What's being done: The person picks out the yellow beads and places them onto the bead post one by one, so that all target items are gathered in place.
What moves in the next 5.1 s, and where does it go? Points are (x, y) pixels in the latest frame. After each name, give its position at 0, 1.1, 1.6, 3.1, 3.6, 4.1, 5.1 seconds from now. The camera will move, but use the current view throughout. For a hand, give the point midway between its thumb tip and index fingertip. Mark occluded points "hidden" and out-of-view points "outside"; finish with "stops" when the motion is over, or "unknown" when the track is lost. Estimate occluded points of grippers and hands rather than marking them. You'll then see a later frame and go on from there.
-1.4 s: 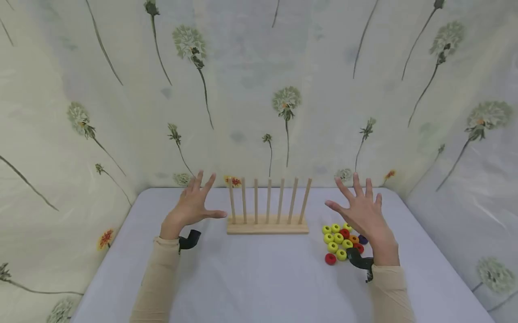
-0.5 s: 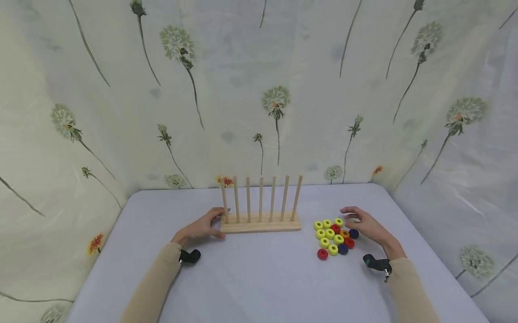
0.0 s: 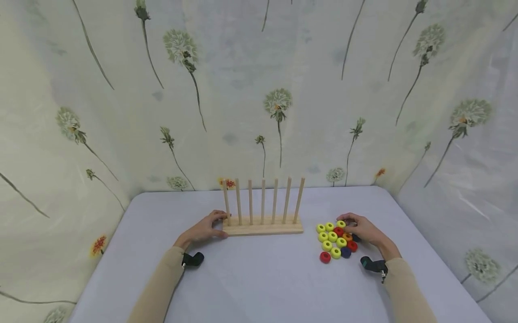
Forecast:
yellow bead: (342, 224) (348, 211) (332, 181) (305, 173) (303, 178) (301, 190) (301, 186)
right hand: (346, 222) (351, 209) (336, 180) (312, 173) (310, 178) (308, 189) (308, 185)

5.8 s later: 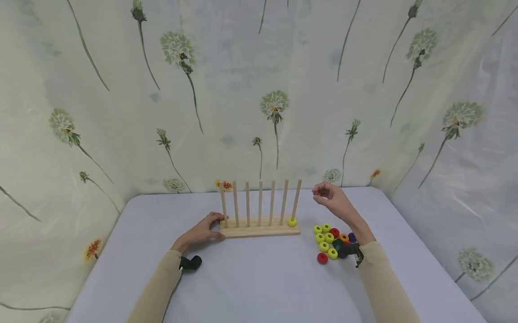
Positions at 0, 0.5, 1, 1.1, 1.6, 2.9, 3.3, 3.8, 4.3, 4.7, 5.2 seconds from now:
yellow bead: (326, 228) (326, 228) (327, 226) (326, 226) (327, 226) (327, 199) (313, 180) (303, 175) (300, 176) (300, 179) (293, 219)
right hand: (320, 193) (335, 216) (332, 224) (332, 224) (333, 223) (333, 197) (321, 180) (310, 175) (308, 176) (308, 179) (308, 182)

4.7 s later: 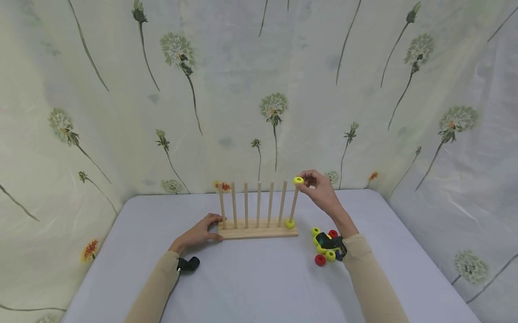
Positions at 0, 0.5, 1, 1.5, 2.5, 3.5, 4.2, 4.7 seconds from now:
yellow bead: (299, 180) (291, 220) stops
yellow bead: (316, 231) (316, 231) (316, 231) (316, 231) (316, 231) (315, 230) (320, 207) (310, 180)
right hand: (306, 181) (307, 184) (317, 195) (338, 220) (325, 226) (321, 229) (325, 205) (317, 180)

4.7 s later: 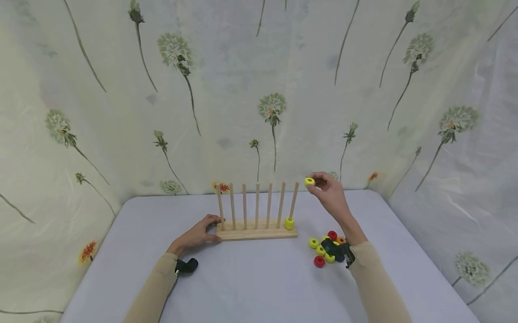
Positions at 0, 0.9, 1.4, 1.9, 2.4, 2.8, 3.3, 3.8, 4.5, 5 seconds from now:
yellow bead: (309, 181) (297, 178) (296, 185) (291, 217) stops
yellow bead: (313, 243) (313, 243) (313, 243) (313, 243) (313, 243) (313, 243) (313, 243) (313, 238) (314, 200) (305, 177)
right hand: (316, 181) (305, 178) (304, 181) (307, 184) (319, 215) (322, 234) (320, 239) (319, 236) (318, 199) (311, 177)

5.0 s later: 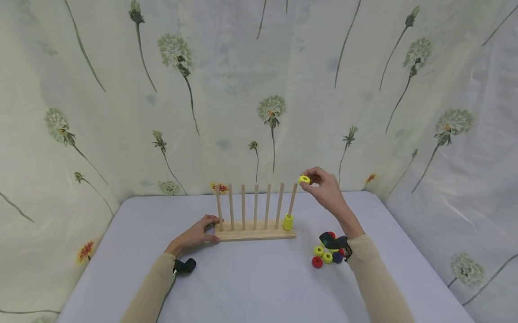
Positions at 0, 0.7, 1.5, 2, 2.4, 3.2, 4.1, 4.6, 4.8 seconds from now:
yellow bead: (304, 179) (298, 181) (290, 215) stops
yellow bead: (319, 251) (319, 251) (319, 251) (319, 251) (319, 251) (318, 253) (318, 250) (317, 239) (317, 229)
right hand: (310, 179) (304, 181) (304, 181) (313, 198) (324, 227) (325, 249) (324, 247) (324, 236) (322, 227)

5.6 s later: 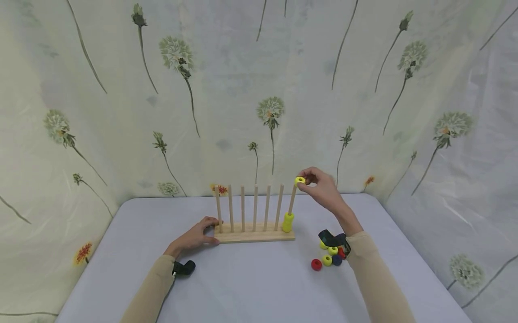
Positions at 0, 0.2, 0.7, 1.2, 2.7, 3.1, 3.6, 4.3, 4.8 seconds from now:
yellow bead: (300, 180) (297, 180) (296, 183) (290, 210) stops
yellow bead: (327, 260) (327, 260) (327, 260) (327, 260) (328, 257) (327, 257) (327, 256) (324, 243) (319, 211)
right hand: (307, 181) (304, 180) (302, 183) (308, 189) (333, 251) (332, 253) (332, 254) (329, 241) (325, 210)

